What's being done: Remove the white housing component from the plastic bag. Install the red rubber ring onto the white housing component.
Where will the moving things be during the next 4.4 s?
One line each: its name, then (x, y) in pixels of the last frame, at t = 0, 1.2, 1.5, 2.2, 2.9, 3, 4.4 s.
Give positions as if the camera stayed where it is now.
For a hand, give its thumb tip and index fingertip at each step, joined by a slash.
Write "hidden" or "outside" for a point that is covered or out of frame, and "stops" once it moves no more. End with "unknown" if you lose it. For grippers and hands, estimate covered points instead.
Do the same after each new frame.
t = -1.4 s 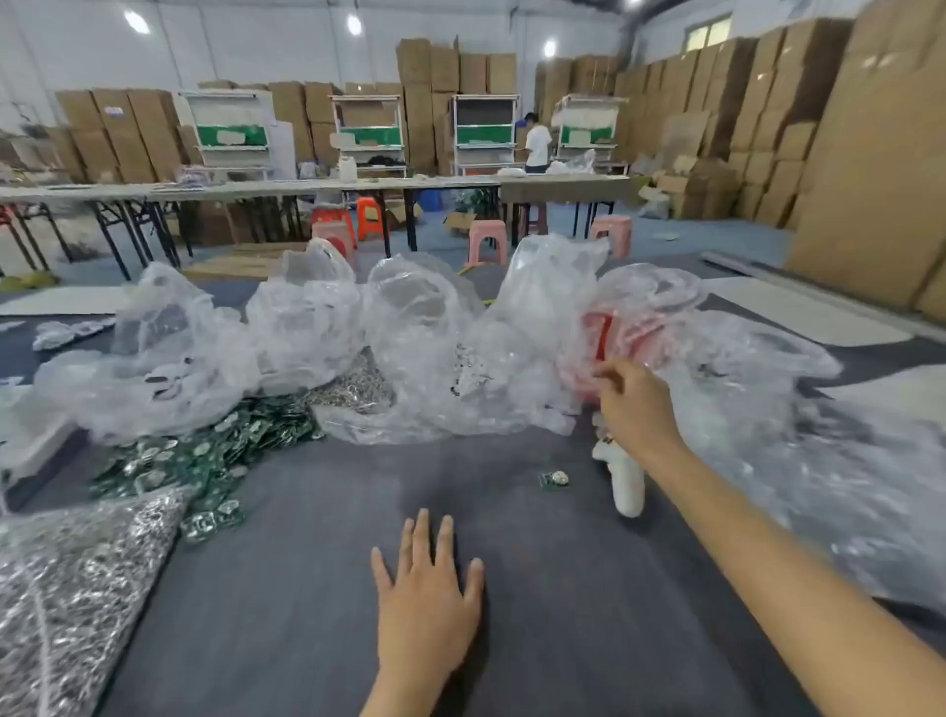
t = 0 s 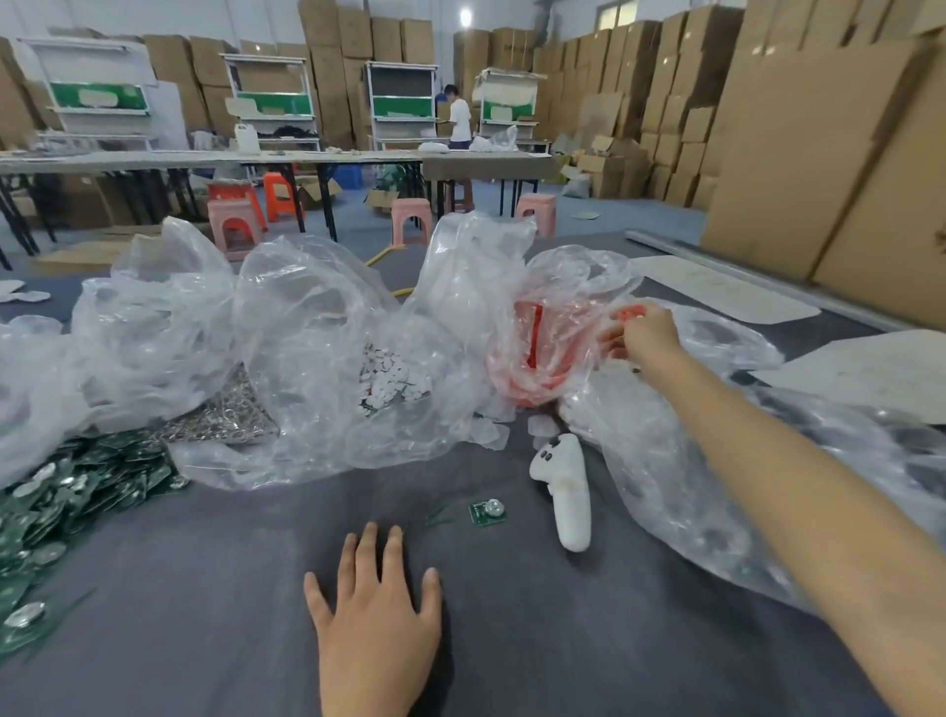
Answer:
white plastic housing: hidden hidden hidden (368, 584) (451, 619) (437, 601) (392, 608)
red rubber ring: (631, 312) hidden hidden hidden (465, 533) (462, 530) (396, 583)
left hand: (428, 557)/(392, 506) (428, 555)/(391, 505) (429, 564)/(392, 516) (350, 560)/(340, 526) (465, 635)/(461, 588) (447, 612)/(443, 593) (421, 607)/(373, 539)
right hand: (629, 324)/(615, 318) (648, 374)/(651, 377) (649, 373)/(645, 378) (362, 570)/(387, 605) (470, 528)/(437, 520) (465, 528)/(434, 527) (391, 589)/(389, 566)

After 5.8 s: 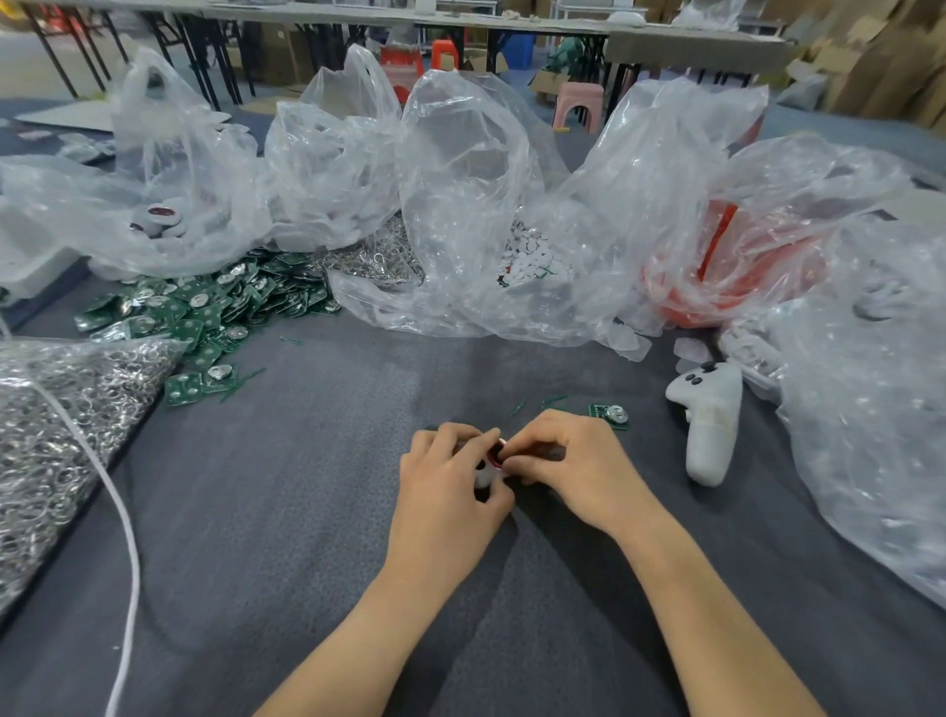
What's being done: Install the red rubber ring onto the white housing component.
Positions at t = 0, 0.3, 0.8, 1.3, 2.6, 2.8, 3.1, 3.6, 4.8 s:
white plastic housing: (486, 469) (477, 465) (477, 464) (505, 468) (501, 471) (500, 471) (498, 471) (496, 472) (495, 464)
left hand: (501, 478)/(498, 429) (491, 474)/(500, 435) (496, 466)/(501, 421) (484, 464)/(498, 452) (495, 455)/(503, 434) (498, 453)/(500, 440) (499, 452)/(498, 439) (499, 451)/(495, 436) (516, 480)/(503, 446)
right hand: (504, 464)/(499, 454) (492, 452)/(491, 454) (502, 455)/(493, 456) (531, 448)/(503, 449) (507, 454)/(502, 442) stops

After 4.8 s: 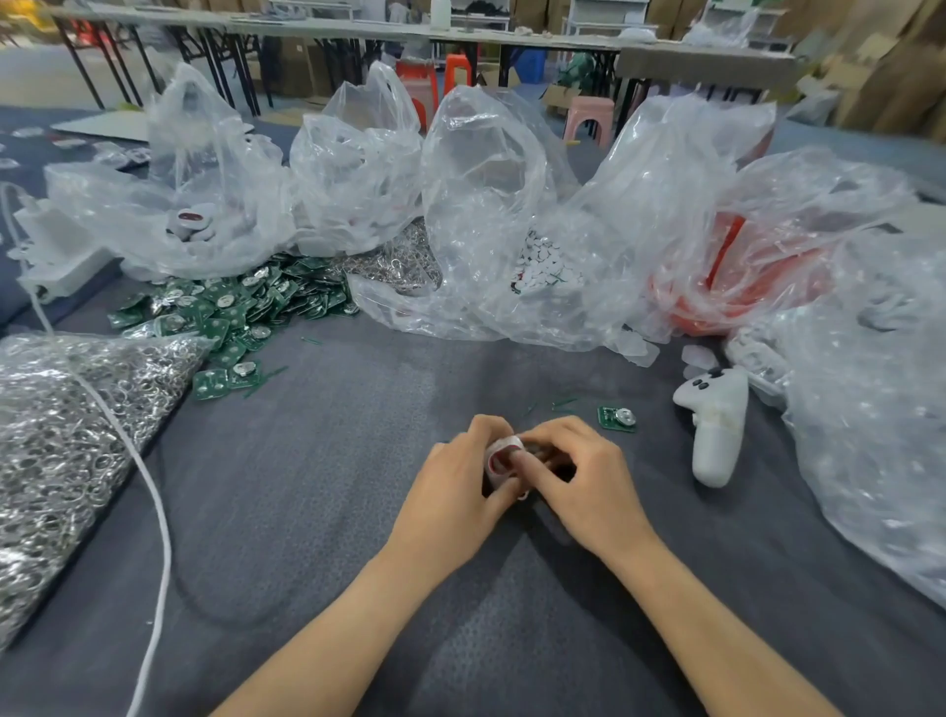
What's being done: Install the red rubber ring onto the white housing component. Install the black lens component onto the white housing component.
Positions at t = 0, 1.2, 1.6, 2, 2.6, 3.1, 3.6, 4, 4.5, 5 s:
white plastic housing: (506, 461) (610, 455) (608, 457) (609, 457) (510, 412) (504, 425) (514, 431) (503, 406) (533, 407) (535, 411)
red rubber ring: (503, 460) (606, 442) (605, 440) (604, 441) hidden hidden hidden (505, 396) (535, 397) (537, 402)
left hand: (525, 477)/(514, 444) (609, 427)/(626, 436) (607, 428)/(628, 440) (608, 432)/(628, 441) (505, 401)/(545, 388) (539, 405)/(549, 414) (536, 406)/(553, 420) (512, 402)/(512, 371) (552, 407)/(551, 378) (546, 418)/(553, 379)
right hand: (514, 454)/(513, 444) outside outside outside (577, 385)/(566, 377) (558, 392)/(554, 375) (551, 399)/(544, 371) (564, 402)/(570, 382) (557, 405)/(557, 397) (545, 409)/(550, 392)

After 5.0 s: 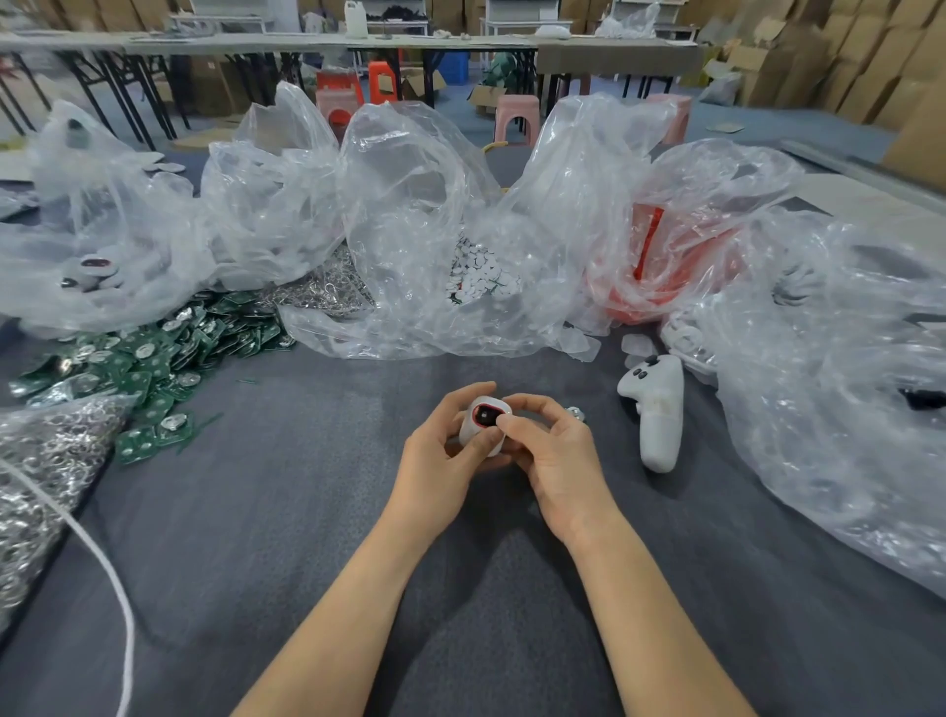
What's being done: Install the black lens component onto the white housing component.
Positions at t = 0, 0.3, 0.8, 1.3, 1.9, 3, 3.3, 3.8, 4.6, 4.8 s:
black oval lens: (489, 415) (492, 421) (494, 420) (496, 421) hidden (506, 424) (501, 431) stops
left hand: (498, 430)/(499, 390) (502, 437)/(502, 389) (505, 438)/(508, 396) (504, 437)/(504, 386) (498, 435)/(510, 393) (486, 420)/(504, 409) (479, 418)/(494, 406) (484, 425)/(497, 414) (475, 418)/(491, 418) (479, 418)/(494, 416)
right hand: (495, 421)/(498, 403) (493, 422)/(494, 410) (492, 420)/(499, 405) (492, 423)/(494, 413) (497, 429)/(504, 422) (497, 426)/(508, 390) (496, 435)/(499, 404) (496, 433)/(504, 409) (494, 434)/(494, 419) (497, 433)/(496, 416)

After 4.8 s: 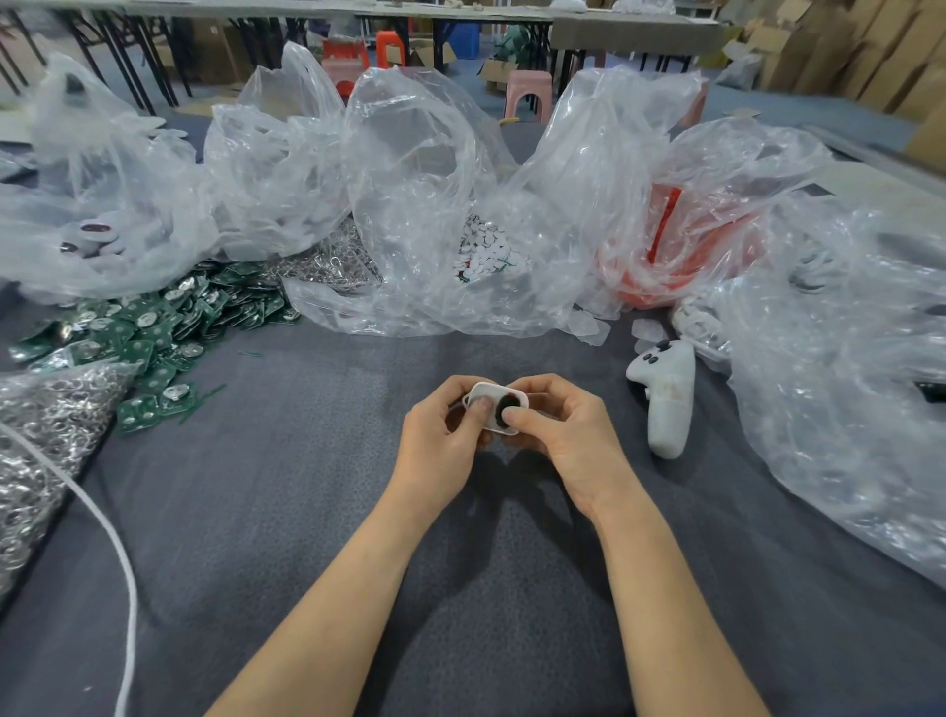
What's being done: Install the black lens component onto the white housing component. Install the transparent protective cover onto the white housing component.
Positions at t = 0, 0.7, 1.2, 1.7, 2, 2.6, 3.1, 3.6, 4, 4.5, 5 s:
white plastic housing: (495, 407) (501, 414) (503, 416) (486, 409) (486, 409) (476, 433) (435, 387) (433, 385) (434, 386) (450, 399) (458, 408)
black oval lens: (507, 409) (512, 417) (513, 418) (494, 401) (495, 404) (474, 420) (424, 385) (422, 381) (422, 381) (438, 395) (443, 406)
left hand: (486, 398)/(502, 396) (488, 406)/(502, 396) (492, 407)/(504, 399) (488, 404)/(499, 398) (489, 406)/(496, 405) (474, 406)/(487, 397) (421, 383)/(412, 347) (416, 376)/(430, 357) (417, 378)/(430, 358) (434, 388)/(443, 373) (444, 396)/(451, 380)
right hand: (503, 413)/(503, 396) (503, 417)/(504, 401) (509, 419)/(507, 408) (510, 400)/(499, 390) (510, 403)/(497, 390) (493, 408)/(484, 401) (464, 257)/(471, 267) (474, 277)/(468, 284) (481, 268)/(474, 269) (484, 365)/(483, 348) (485, 363)/(482, 346)

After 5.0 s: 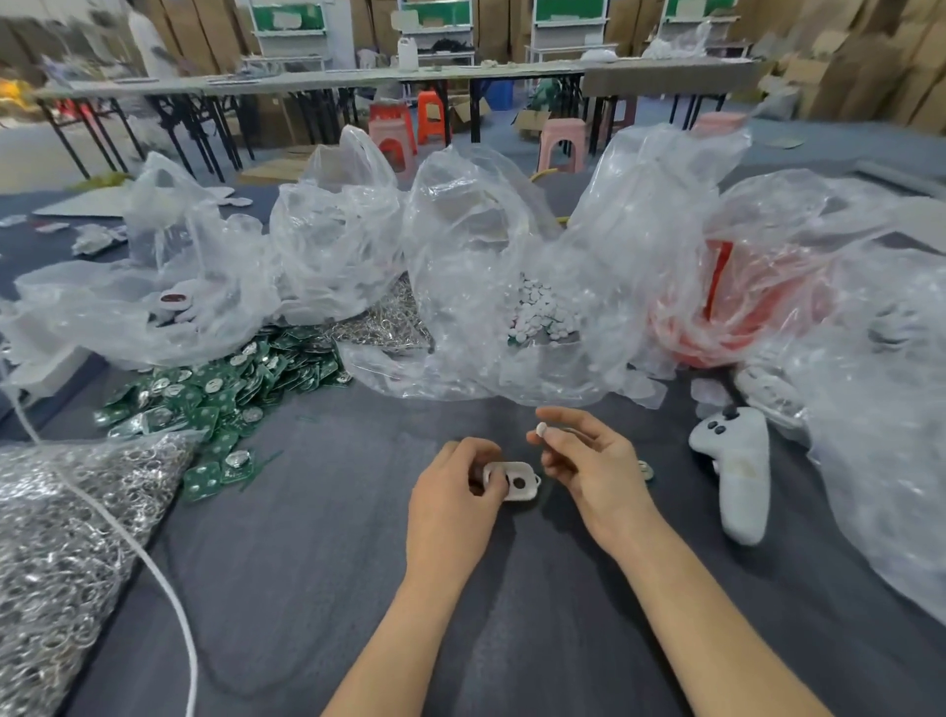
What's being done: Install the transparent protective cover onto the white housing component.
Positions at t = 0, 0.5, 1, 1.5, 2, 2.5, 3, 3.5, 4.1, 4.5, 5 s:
white plastic housing: (511, 480) (510, 485) (492, 473) (502, 478) (504, 482) (508, 482) (526, 480) (524, 477) (523, 488) stops
black oval lens: (495, 478) (493, 484) (483, 480) (492, 484) (494, 484) (497, 483) (514, 481) (512, 480) (514, 490) stops
small white button: (542, 429) (535, 456) (503, 463) (513, 472) (514, 479) (518, 479) (536, 476) (533, 473) (536, 480) stops
left hand: (496, 466)/(503, 450) (497, 481)/(497, 469) (478, 461)/(483, 469) (487, 464)/(493, 469) (492, 468)/(504, 461) (495, 469)/(505, 455) (530, 499)/(519, 442) (538, 493)/(523, 452) (540, 496)/(519, 454) (492, 453)/(470, 409) (464, 448)/(472, 423)
right hand: (539, 434)/(536, 417) (530, 458)/(529, 454) (505, 463)/(506, 458) (507, 468)/(513, 430) (510, 478)/(508, 444) (513, 476)/(506, 449) (531, 472)/(524, 456) (532, 472)/(528, 453) (530, 473)/(529, 455) (633, 401)/(628, 403) (640, 383)/(627, 375)

